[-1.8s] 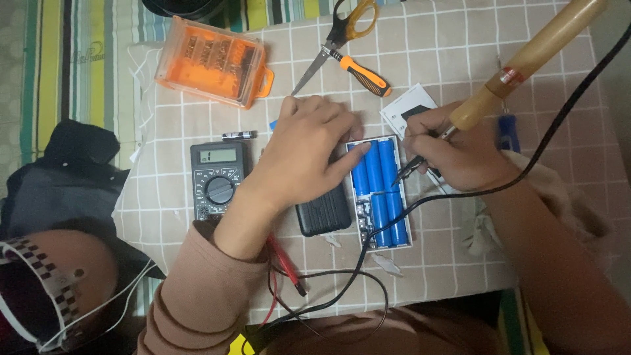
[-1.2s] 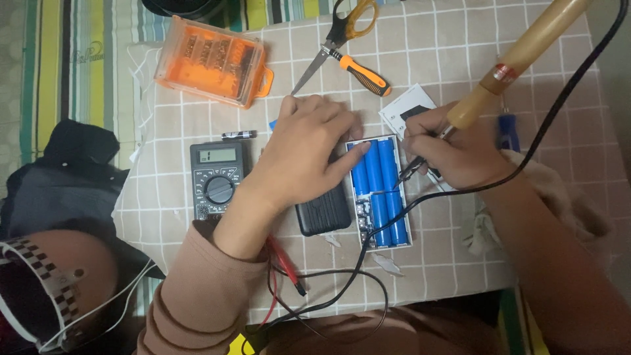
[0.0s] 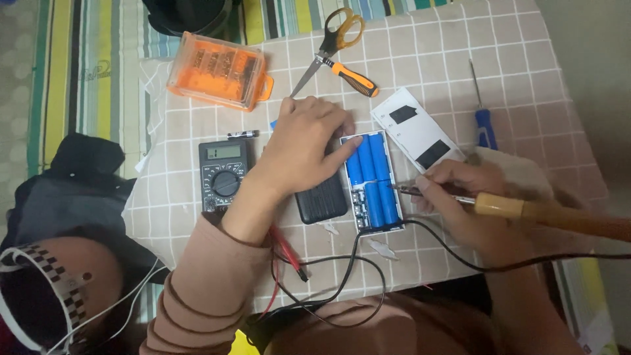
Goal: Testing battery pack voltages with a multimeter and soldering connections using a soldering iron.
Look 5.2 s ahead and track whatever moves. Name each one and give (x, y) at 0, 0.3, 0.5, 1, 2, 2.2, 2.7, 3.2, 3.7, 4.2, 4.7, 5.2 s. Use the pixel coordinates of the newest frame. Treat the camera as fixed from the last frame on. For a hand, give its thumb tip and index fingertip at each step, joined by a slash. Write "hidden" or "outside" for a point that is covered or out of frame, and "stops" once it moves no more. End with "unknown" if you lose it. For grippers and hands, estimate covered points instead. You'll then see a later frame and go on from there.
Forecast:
left hand: (358, 142)/(344, 138) (358, 141)/(345, 137) (358, 141)/(346, 136) (354, 140)/(349, 135) (359, 134)/(350, 128) (317, 102)/(321, 95) (283, 107)/(292, 78) (282, 76)/(278, 61) (297, 71)/(287, 51) (310, 80)/(294, 56) (354, 59)/outside (357, 108)/(318, 19)
right hand: (418, 182)/(420, 194) (416, 180)/(420, 196) (415, 178)/(423, 200) (411, 174)/(420, 201) (422, 179)/(429, 205) (422, 175)/(435, 208) (425, 177)/(436, 201) (425, 181)/(436, 196) (419, 183)/(428, 199) (419, 179)/(430, 196) (428, 187)/(439, 201) (424, 179)/(426, 201)

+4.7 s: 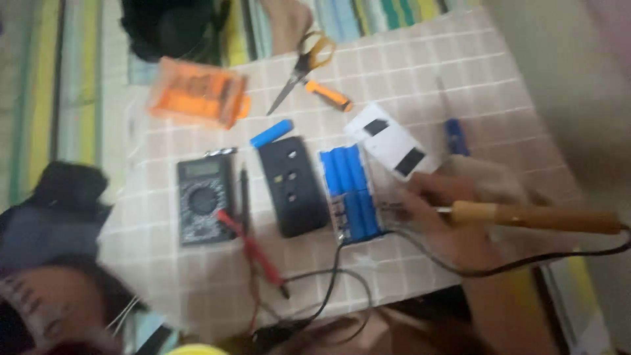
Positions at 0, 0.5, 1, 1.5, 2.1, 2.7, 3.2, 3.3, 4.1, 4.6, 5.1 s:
wooden-handled soldering iron: (491, 214) (490, 218) (481, 219) (482, 214) (489, 210) (485, 212) (479, 211) (479, 211) (480, 207) stops
left hand: (310, 71)/outside (320, 119)/(275, 35) (373, 178)/(353, 120) (370, 195)/(351, 122) (371, 194)/(350, 125) (370, 193)/(350, 126) (369, 202)/(353, 128) (370, 203)/(352, 127) (368, 203)/(353, 130) (368, 199)/(353, 130) (368, 198)/(353, 129)
right hand: (404, 197)/(415, 211) (397, 189)/(401, 211) (393, 191)/(397, 207) (393, 189)/(396, 209) (402, 193)/(404, 210) (396, 193)/(402, 207) (391, 193)/(400, 215) (390, 194)/(403, 219) (395, 193)/(403, 217) stops

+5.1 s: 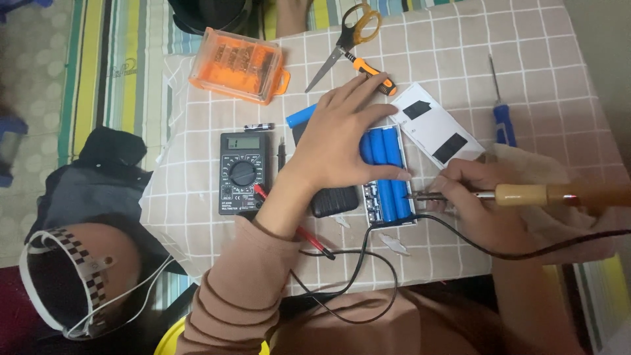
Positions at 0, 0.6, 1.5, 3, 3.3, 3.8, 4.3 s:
wooden-handled soldering iron: (529, 195) (529, 195) (533, 195) (535, 187) stops
right hand: (437, 180)/(446, 203) (437, 181)/(448, 200) (438, 181)/(443, 199) (431, 180)/(451, 201) (430, 182)/(437, 193) (433, 181)/(443, 203) (436, 180)/(442, 196)

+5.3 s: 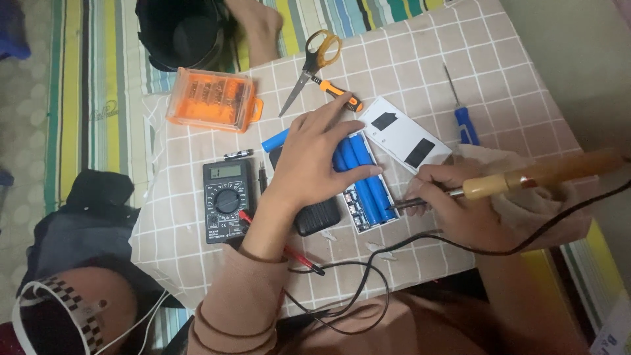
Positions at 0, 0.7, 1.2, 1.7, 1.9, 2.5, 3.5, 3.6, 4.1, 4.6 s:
wooden-handled soldering iron: (504, 182) (507, 179) (500, 181) (499, 180) (503, 185) (488, 191) stops
left hand: (379, 172)/(364, 125) (380, 173)/(364, 126) (380, 172)/(365, 126) (379, 169)/(363, 127) (369, 152)/(362, 129) stops
right hand: (412, 185)/(412, 199) (413, 181)/(412, 198) (412, 183)/(412, 199) (411, 185)/(414, 203) (411, 184)/(416, 201) (400, 193)/(419, 208) (400, 193)/(413, 210) (401, 193)/(415, 211) (401, 192)/(422, 210) (403, 191)/(417, 207)

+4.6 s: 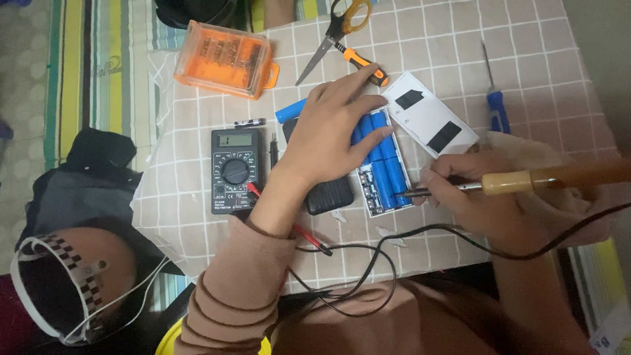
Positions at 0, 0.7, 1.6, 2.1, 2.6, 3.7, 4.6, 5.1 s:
left hand: (391, 130)/(385, 103) (392, 131)/(386, 104) (390, 130)/(385, 103) (391, 128)/(385, 103) (389, 126)/(385, 101) (390, 123)/(385, 100) (375, 107)/(374, 96) (374, 105)/(375, 96)
right hand: (424, 176)/(437, 194) (424, 173)/(433, 191) (421, 174)/(436, 193) (422, 173)/(436, 191) (420, 171)/(438, 192) (414, 163)/(434, 190) (418, 160)/(433, 192) (423, 164)/(438, 191)

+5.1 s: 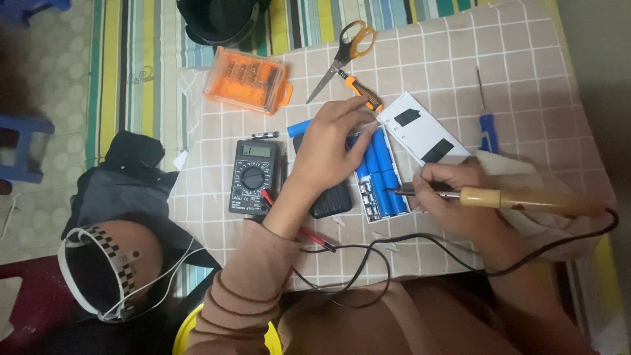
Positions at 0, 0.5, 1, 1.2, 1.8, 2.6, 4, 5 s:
wooden-handled soldering iron: (496, 198) (494, 198) (495, 198) (492, 196) (491, 180) (490, 179) (485, 187) (498, 182)
left hand: (372, 127)/(373, 119) (375, 133)/(373, 120) (373, 131)/(373, 117) (372, 130)/(372, 117) (373, 127)/(371, 116) (371, 129)/(371, 117) (370, 129)/(369, 117) (387, 163)/(373, 130)
right hand: (412, 180)/(424, 205) (411, 182)/(418, 202) (411, 183)/(413, 199) (411, 181)/(414, 200) (412, 170)/(418, 193) (409, 166)/(416, 191) (403, 167)/(415, 189) (418, 160)/(420, 185)

